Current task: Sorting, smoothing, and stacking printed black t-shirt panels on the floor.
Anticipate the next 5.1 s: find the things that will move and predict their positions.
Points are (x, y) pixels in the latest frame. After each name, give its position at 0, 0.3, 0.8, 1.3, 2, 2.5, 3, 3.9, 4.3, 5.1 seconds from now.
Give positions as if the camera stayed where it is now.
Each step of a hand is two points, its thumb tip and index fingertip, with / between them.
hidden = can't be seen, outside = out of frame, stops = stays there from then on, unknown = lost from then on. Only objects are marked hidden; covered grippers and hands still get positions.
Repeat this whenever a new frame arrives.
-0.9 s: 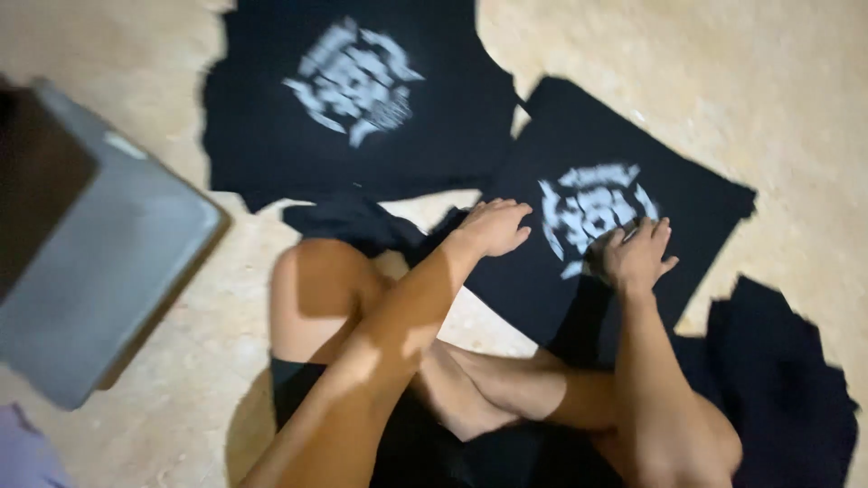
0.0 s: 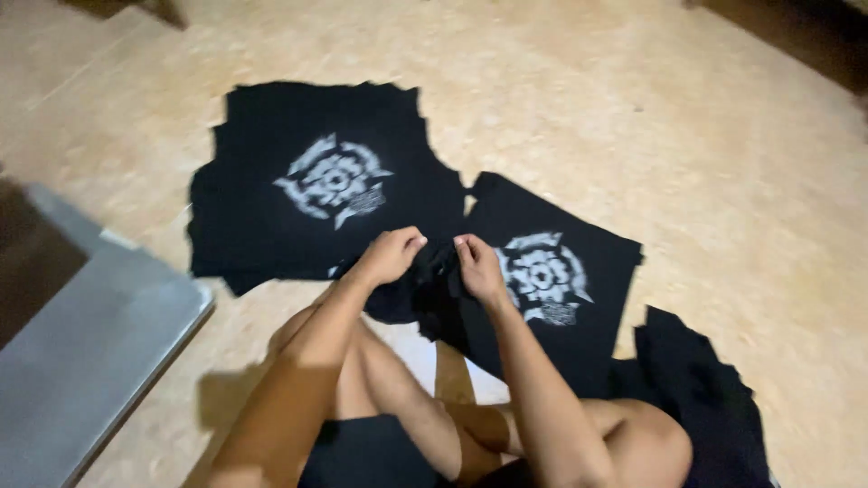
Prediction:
plain black t-shirt panel: (418, 285) (498, 279) (578, 302) (634, 269) (617, 223) (525, 276) (549, 239) (527, 287) (538, 288) (526, 287)
left hand: (420, 238)/(424, 245) (506, 207)/(503, 225) (620, 283)/(613, 241) (628, 239)/(611, 233) (610, 166)/(602, 159) (579, 375)/(565, 356) (538, 310)/(531, 291) (579, 394)/(569, 387) (648, 402)/(630, 414) (458, 262)/(451, 263)
right hand: (459, 241)/(451, 244) (556, 234)/(563, 220) (646, 263)/(634, 248) (726, 226)/(720, 209) (757, 218)/(745, 225) (616, 202)/(611, 184) (609, 81)/(610, 70) (633, 267)/(626, 254) (633, 271)/(645, 250) (432, 347)/(436, 335)

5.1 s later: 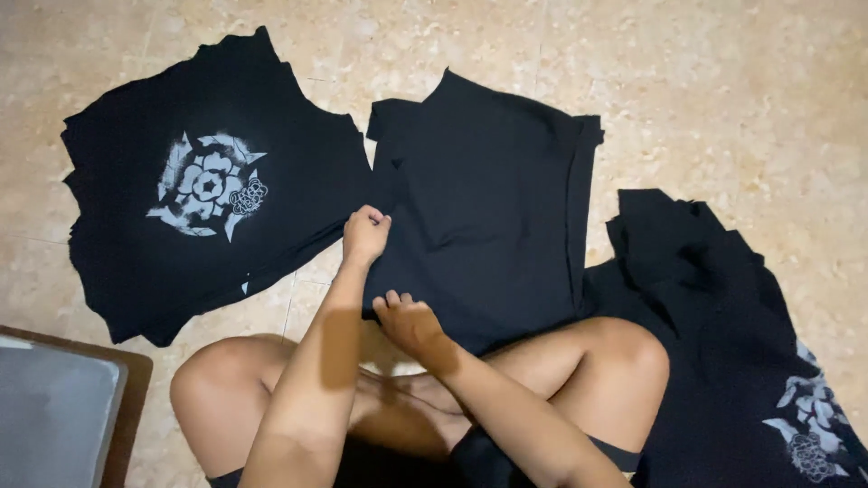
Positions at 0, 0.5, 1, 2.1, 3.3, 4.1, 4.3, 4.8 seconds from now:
left hand: (389, 217)/(383, 220) (381, 206)/(377, 210) (353, 232)/(348, 214) (567, 286)/(562, 279) (511, 253)/(510, 252) (363, 296)/(361, 301) (363, 295)/(366, 303) (478, 196)/(474, 163)
right hand: (386, 319)/(384, 307) (392, 322)/(392, 318) (388, 344)/(387, 336) (572, 174)/(592, 171) (547, 138)/(547, 131) (422, 145)/(422, 142) (420, 141)/(415, 137) (500, 197)/(515, 176)

